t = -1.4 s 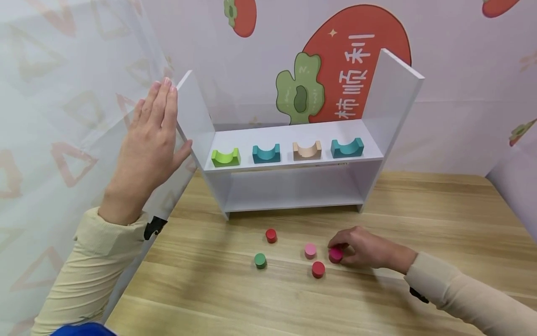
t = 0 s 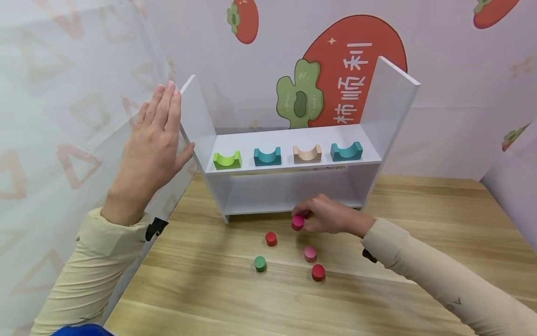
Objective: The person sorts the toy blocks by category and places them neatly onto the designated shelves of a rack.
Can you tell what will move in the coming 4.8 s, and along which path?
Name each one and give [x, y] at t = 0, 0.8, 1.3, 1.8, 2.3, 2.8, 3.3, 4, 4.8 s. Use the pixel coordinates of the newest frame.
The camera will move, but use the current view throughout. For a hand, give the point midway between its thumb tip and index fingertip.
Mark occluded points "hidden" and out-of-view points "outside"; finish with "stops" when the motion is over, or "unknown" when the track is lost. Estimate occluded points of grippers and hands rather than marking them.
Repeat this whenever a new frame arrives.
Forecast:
magenta cylinder block: [298, 222] [254, 205] [237, 202] stops
right hand: [298, 226] [253, 210] [235, 206] [234, 207] [233, 208] [241, 203] [268, 221] [314, 247] [307, 256]

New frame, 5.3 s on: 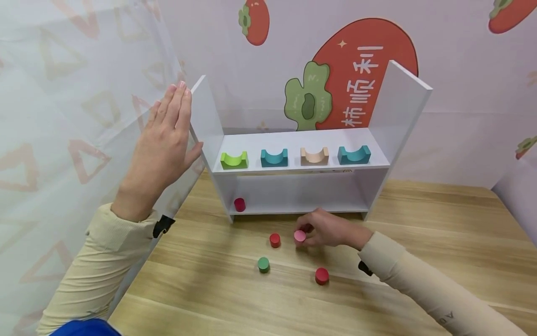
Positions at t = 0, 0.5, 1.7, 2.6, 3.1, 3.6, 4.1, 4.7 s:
light pink cylinder block: [300, 237] [276, 222] [261, 202] stops
red cylinder block: [322, 276] [322, 276] [322, 276] [322, 276] [322, 276] [322, 276] [322, 275] [315, 263]
right hand: [299, 243] [274, 227] [259, 208] [266, 204] [291, 221] [319, 250] [325, 276] [316, 266]

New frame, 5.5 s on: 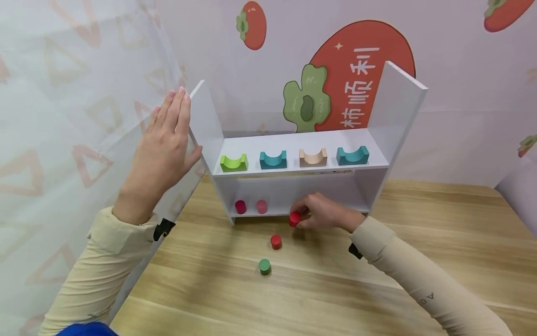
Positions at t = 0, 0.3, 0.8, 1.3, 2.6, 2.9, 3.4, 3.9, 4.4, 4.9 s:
red cylinder block: [294, 218] [289, 209] [283, 205] stops
red cylinder block: [276, 242] [276, 242] [276, 242] [276, 242] [276, 242] [276, 242] [275, 242] [280, 240] [292, 227] [299, 210]
right hand: [294, 223] [289, 212] [282, 209] [281, 208] [280, 235] [278, 242] [276, 245] [280, 243] [292, 232] [300, 214]

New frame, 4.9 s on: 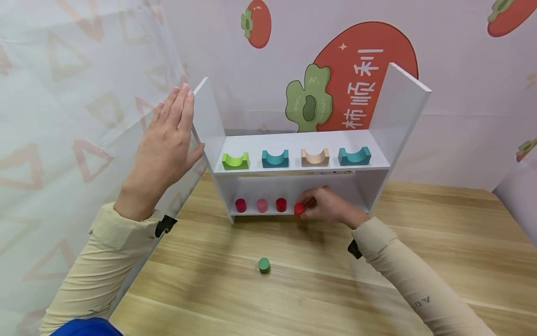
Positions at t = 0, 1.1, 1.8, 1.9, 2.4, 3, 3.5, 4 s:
green cylinder block: [264, 266] [264, 266] [264, 266] [264, 266] [264, 266] [263, 265] [274, 259] [300, 238]
right hand: [300, 214] [300, 206] [294, 222] [291, 228] [274, 254] [264, 269] [273, 263] [300, 242]

